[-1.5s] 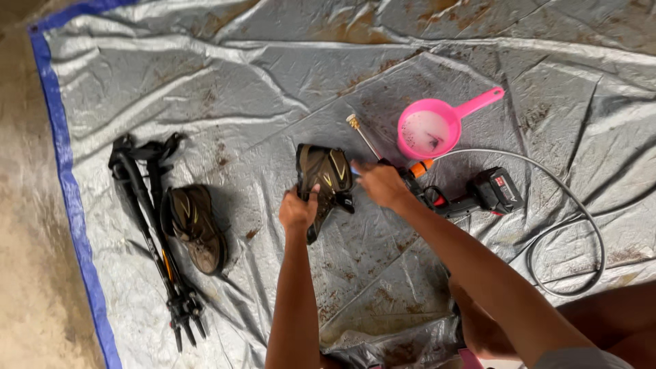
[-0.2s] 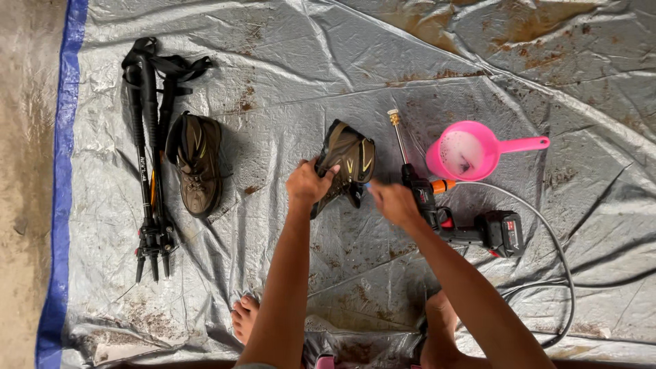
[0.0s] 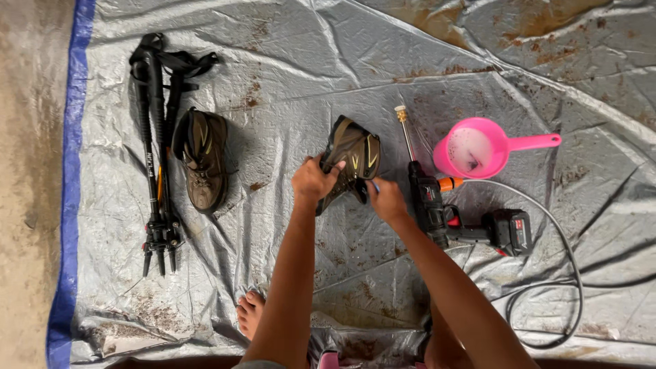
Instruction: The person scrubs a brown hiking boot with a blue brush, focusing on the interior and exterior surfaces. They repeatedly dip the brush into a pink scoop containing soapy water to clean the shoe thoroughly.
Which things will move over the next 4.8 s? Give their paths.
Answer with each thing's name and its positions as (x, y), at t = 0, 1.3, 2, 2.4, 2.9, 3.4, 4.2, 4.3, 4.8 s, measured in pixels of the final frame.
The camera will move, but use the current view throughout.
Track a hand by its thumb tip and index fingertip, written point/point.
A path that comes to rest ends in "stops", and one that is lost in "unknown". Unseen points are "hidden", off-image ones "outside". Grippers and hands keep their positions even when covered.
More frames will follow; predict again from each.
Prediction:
blue scrub brush: (374, 187) (383, 181) (375, 193) (378, 183) (378, 188) (385, 176) (382, 163) (386, 169) (388, 171)
right hand: (367, 183)/(366, 183) (383, 191)/(387, 183) (374, 205)/(375, 197) (377, 191)/(380, 182) (376, 194)/(380, 186) (384, 182)/(386, 181) (381, 171)/(383, 160) (391, 181)/(392, 170) (392, 184)/(395, 187)

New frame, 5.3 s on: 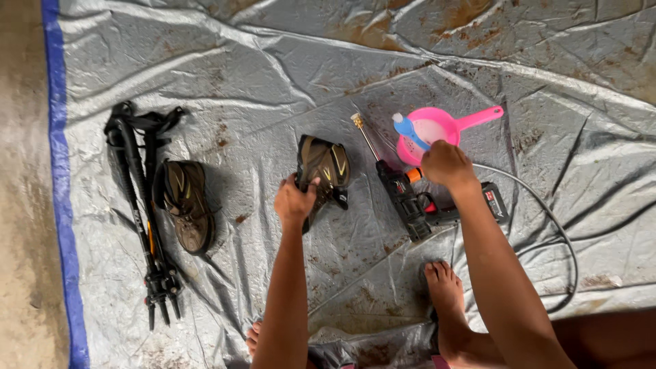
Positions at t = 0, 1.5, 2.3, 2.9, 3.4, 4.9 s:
brown hiking boot: (322, 176) (325, 163) stops
blue scrub brush: (413, 135) (420, 145) (370, 177) (355, 188) (350, 218) hidden
left hand: (317, 182)/(298, 178) (315, 185)/(302, 152) (316, 184)/(297, 156) (325, 192)/(298, 154) (325, 194)/(298, 155) (319, 198)/(294, 156)
right hand: (428, 155)/(433, 156) (438, 157)/(440, 154) (385, 178)/(383, 178) (348, 188)/(350, 182) (346, 230)/(348, 235) (350, 186)/(355, 197)

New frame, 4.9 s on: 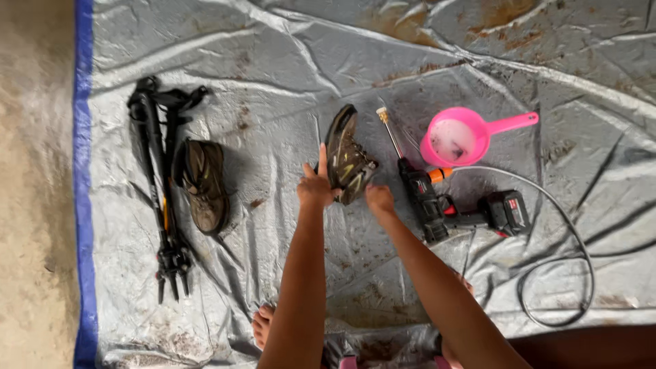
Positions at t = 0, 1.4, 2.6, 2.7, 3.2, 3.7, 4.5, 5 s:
right hand: (369, 181)/(373, 193) (374, 178)/(371, 193) (367, 174)/(370, 186) (365, 186)/(367, 200) (376, 193)/(366, 186) (371, 179)/(367, 172) (377, 197)/(374, 193) (386, 206)/(383, 197)

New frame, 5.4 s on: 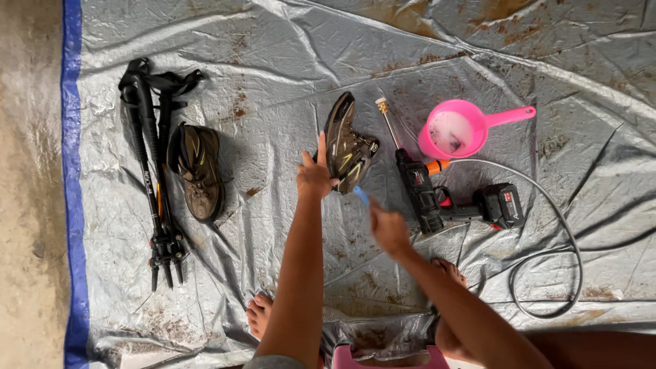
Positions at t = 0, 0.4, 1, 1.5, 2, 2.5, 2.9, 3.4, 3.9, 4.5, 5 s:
blue scrub brush: (363, 196) (372, 189) (355, 200) (358, 198) (359, 199) (366, 187) (366, 184) (373, 173) (369, 171) (363, 182) (358, 191)
right hand: (369, 212)/(367, 205) (376, 206)/(374, 197) (354, 214)/(357, 203) (358, 208)/(359, 198) (362, 208)/(360, 199) (367, 194)/(367, 192) (365, 190)/(364, 190) (373, 177)/(374, 177) (367, 175)/(369, 171) (355, 193)/(354, 187) (356, 196)/(356, 195)

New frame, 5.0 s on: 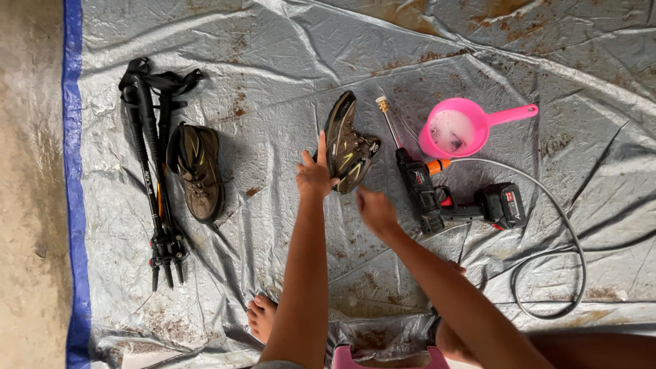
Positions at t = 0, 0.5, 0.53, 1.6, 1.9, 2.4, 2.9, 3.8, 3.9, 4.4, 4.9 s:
blue scrub brush: (358, 191) (358, 192) (359, 194) (373, 179) (356, 193) (365, 185) (373, 174) (369, 187) (371, 185) (366, 188) (360, 191)
right hand: (356, 196)/(356, 194) (355, 197)/(357, 196) (359, 197)/(361, 197) (369, 182)/(384, 192) (356, 198)/(355, 194) (367, 191)/(371, 196) (370, 177)/(377, 179) (375, 196)/(376, 183) (375, 192)/(378, 181) (369, 167)/(370, 160) (359, 200)/(357, 192)

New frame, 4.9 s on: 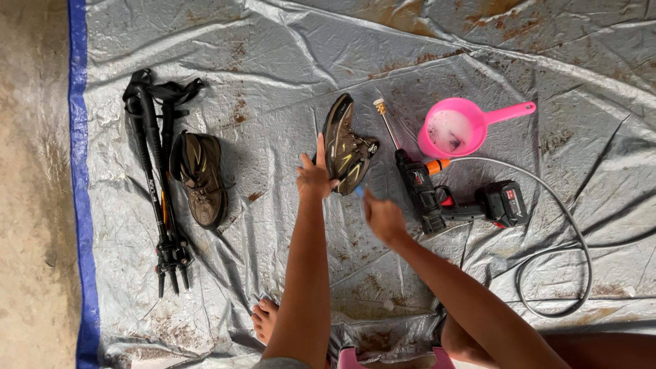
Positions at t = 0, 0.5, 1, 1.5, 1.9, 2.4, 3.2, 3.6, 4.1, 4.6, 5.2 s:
blue scrub brush: (361, 193) (370, 188) (391, 163) (378, 185) (374, 190) (365, 198) (368, 181) (375, 191) (355, 194) (364, 191) (387, 176)
right hand: (360, 201)/(358, 194) (371, 193)/(375, 193) (401, 182)/(403, 176) (384, 203)/(384, 195) (377, 204)/(378, 208) (365, 209)/(364, 206) (362, 180)/(362, 175) (371, 190)/(370, 195) (351, 190)/(350, 194) (357, 185)/(359, 194) (384, 180)/(378, 171)

